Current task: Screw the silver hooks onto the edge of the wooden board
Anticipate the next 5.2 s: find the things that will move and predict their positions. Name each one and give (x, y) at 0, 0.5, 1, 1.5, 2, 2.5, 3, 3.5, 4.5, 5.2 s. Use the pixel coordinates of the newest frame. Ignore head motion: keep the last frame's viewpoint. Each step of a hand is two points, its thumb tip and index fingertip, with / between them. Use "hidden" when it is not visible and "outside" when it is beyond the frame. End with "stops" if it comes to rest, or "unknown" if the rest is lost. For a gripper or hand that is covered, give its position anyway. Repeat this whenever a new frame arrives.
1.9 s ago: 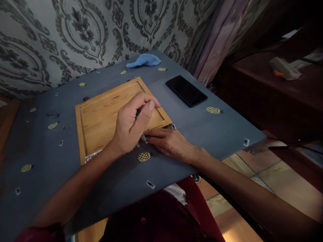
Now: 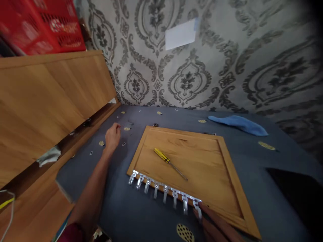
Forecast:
left hand: (121, 128)/(122, 127) (135, 137)/(134, 131) (135, 139)/(136, 134) (129, 137)/(130, 138) (129, 138)/(129, 138) (186, 189)/(188, 184) (201, 204)/(207, 202) (202, 203)/(206, 199) (159, 155)/(165, 152) (167, 157)/(166, 155)

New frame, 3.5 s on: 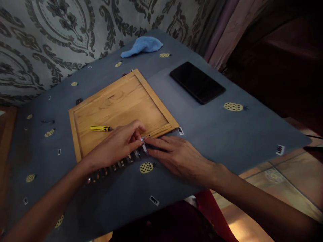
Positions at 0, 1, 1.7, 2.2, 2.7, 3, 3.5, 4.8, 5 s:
yellow and black screwdriver: (108, 129) (109, 129) (103, 134) (103, 149) (110, 155) (115, 154) (114, 154) (112, 149) (112, 150)
left hand: (143, 140)/(146, 132) (97, 131)/(104, 123) (91, 132)/(90, 130) (89, 142)/(93, 136) (100, 146)/(104, 139) (107, 145)/(110, 139) (107, 144)/(111, 140) (118, 142)/(120, 129) (119, 143)/(122, 130)
right hand: (156, 153)/(146, 152) (155, 154)/(146, 153) (153, 155)/(146, 153) (154, 155)/(145, 153) (154, 156)/(145, 153) (153, 155)/(144, 153) (153, 156)/(144, 153) (153, 155)/(140, 148) (153, 155)/(140, 149)

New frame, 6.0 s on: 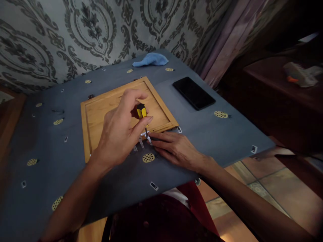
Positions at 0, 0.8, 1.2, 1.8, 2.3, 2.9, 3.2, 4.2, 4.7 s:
yellow and black screwdriver: (144, 118) (145, 114) (142, 115) (144, 116) (143, 116) (143, 118) (145, 117) (149, 117) (149, 114)
left hand: (148, 116)/(148, 99) (145, 116)/(150, 104) (141, 116)/(149, 102) (144, 117)/(151, 107) (140, 117)/(148, 106) (142, 117)/(149, 103) (151, 118)/(152, 110) (146, 120)/(156, 109) (143, 117)/(153, 106)
right hand: (156, 148)/(148, 145) (155, 148)/(147, 144) (155, 147)/(148, 145) (144, 111)/(143, 114) (145, 125)/(144, 126) (146, 134)/(148, 133) stops

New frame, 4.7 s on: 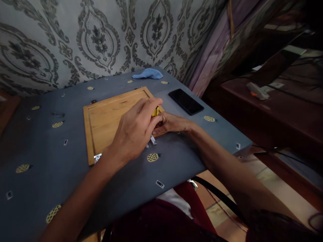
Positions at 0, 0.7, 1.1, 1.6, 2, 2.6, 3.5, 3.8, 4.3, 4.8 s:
yellow and black screwdriver: (156, 114) (159, 115) (159, 116) (158, 115) (158, 115) (157, 115) (156, 122) (155, 124) (155, 124) (157, 121)
left hand: (155, 114)/(164, 105) (155, 117)/(164, 109) (157, 117)/(164, 112) (155, 118)/(165, 107) (154, 117)/(164, 107) (154, 118)/(159, 111) (159, 151)/(148, 127) (158, 149)/(147, 134) (155, 145)/(146, 135) (158, 144)/(147, 137)
right hand: (151, 135)/(150, 134) (151, 136)/(153, 135) (151, 136)/(152, 135) (150, 136)/(151, 135) (151, 135)/(150, 134) (151, 128)/(149, 126) (154, 134)/(147, 133) (155, 133)/(145, 131) (154, 131)/(148, 129) (161, 121)/(145, 119)

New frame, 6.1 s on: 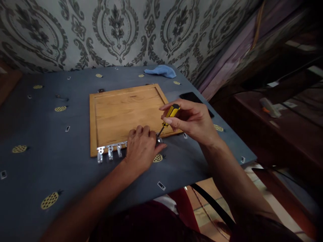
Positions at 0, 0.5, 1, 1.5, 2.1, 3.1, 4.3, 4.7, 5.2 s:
yellow and black screwdriver: (168, 120) (169, 122) (173, 119) (180, 119) (177, 120) (185, 115) (173, 126) (179, 119) (178, 123)
right hand: (162, 121)/(160, 112) (163, 126)/(169, 124) (168, 113)/(176, 117) (180, 113)/(183, 116) (172, 116)/(178, 119) (175, 114)/(181, 117) (165, 129)/(168, 129) (172, 117)/(175, 121) (168, 122)/(174, 127)

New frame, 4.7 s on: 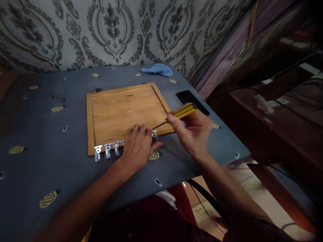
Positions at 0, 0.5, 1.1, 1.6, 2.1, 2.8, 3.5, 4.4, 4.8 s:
yellow and black screwdriver: (173, 117) (173, 120) (171, 122) (167, 121) (178, 119) (169, 122) (178, 122) (169, 123) (165, 122)
right hand: (166, 115)/(170, 118) (162, 120)/(169, 125) (165, 123)/(163, 119) (157, 120)/(162, 121) (174, 112)/(177, 116) (164, 123)/(164, 121) (171, 119)/(172, 119) (163, 127)/(162, 123) (158, 123)/(162, 127)

